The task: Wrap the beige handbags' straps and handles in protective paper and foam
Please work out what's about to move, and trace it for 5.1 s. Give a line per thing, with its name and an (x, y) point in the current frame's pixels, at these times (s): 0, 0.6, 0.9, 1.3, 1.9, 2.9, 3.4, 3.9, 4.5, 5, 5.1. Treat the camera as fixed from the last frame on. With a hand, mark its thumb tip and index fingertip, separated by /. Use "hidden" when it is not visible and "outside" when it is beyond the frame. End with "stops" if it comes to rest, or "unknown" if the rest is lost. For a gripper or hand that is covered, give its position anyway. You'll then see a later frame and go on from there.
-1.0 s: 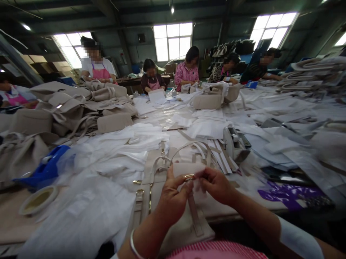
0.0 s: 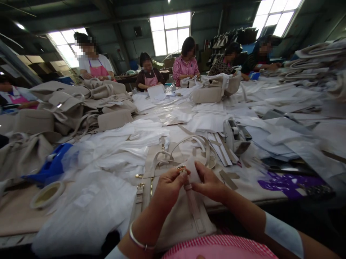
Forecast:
beige handbag with gold buckles: (172, 204) (172, 204) (172, 205) (172, 203) (164, 201) (167, 195) (172, 186) (170, 187) (167, 197) stops
white foam wrapping sheet: (193, 175) (196, 182) (192, 179) (192, 187) (192, 186) (196, 179) (202, 178) (202, 177) (206, 180) stops
left hand: (189, 173)/(192, 172) (188, 173)/(187, 161) (192, 178)/(170, 152) (183, 169)/(190, 166) (190, 172)/(199, 184) (198, 178)/(200, 191) (205, 180)/(205, 188) (205, 181)/(207, 179) (202, 185)/(203, 188) (201, 187)/(204, 174) (201, 186)/(202, 179)
right hand: (190, 184)/(187, 170) (192, 179)/(184, 172) (188, 171)/(186, 175) (191, 168)/(189, 173) (204, 172)/(200, 184) (209, 164)/(205, 164) unknown

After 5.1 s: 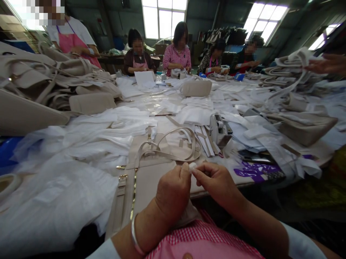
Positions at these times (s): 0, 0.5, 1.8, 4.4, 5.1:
white foam wrapping sheet: (192, 168) (187, 168) (190, 179) hidden (201, 173)
left hand: (187, 175)/(188, 168) (189, 170)/(189, 176) (191, 168)/(181, 153) unknown
right hand: (192, 170)/(195, 179) (189, 168)/(193, 172) (195, 168)/(188, 169) (224, 137)/(223, 140) (190, 182)/(199, 199)

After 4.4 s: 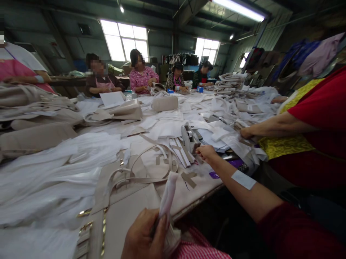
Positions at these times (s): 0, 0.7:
right hand: (195, 146)/(195, 148) (164, 208)/(175, 225)

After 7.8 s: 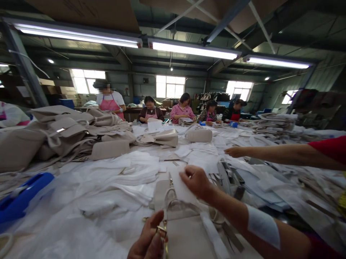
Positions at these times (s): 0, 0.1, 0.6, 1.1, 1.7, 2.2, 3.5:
white foam wrapping sheet: (183, 186) (159, 207) (163, 223) (165, 217) (157, 257) outside (170, 237)
right hand: (181, 172)/(186, 181) (166, 213)/(168, 215) (169, 224)/(165, 209) (165, 219)/(165, 213) (154, 253)/(148, 251) (159, 233)/(161, 239) (177, 243)/(169, 246)

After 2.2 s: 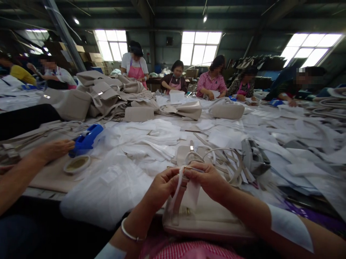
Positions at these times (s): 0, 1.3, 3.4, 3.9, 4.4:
beige handbag with gold buckles: (205, 209) (207, 208) (212, 196) (211, 209) (204, 211)
white foam wrapping sheet: (187, 187) (192, 177) (196, 181) (200, 183) (203, 185)
left hand: (179, 174)/(184, 173) (193, 182)/(195, 185) (201, 185)/(199, 182) (199, 187)/(198, 188) (195, 191)/(199, 181)
right hand: (185, 171)/(185, 176) (198, 181)/(192, 181) (261, 163)/(262, 165) (212, 183)/(215, 196) (198, 185)/(206, 199)

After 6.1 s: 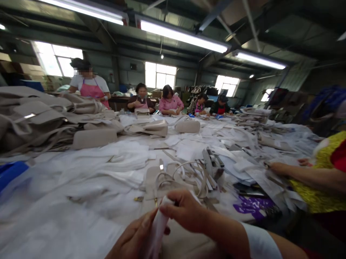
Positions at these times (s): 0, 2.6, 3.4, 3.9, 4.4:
beige handbag with gold buckles: (181, 234) hidden (174, 237) (171, 233) (172, 231)
white foam wrapping sheet: (159, 227) hidden (170, 207) (168, 203) (167, 197)
right hand: (160, 207)/(170, 216) (217, 168)/(218, 172) (161, 218)/(169, 234) (159, 218)/(167, 233) (160, 218)/(160, 229)

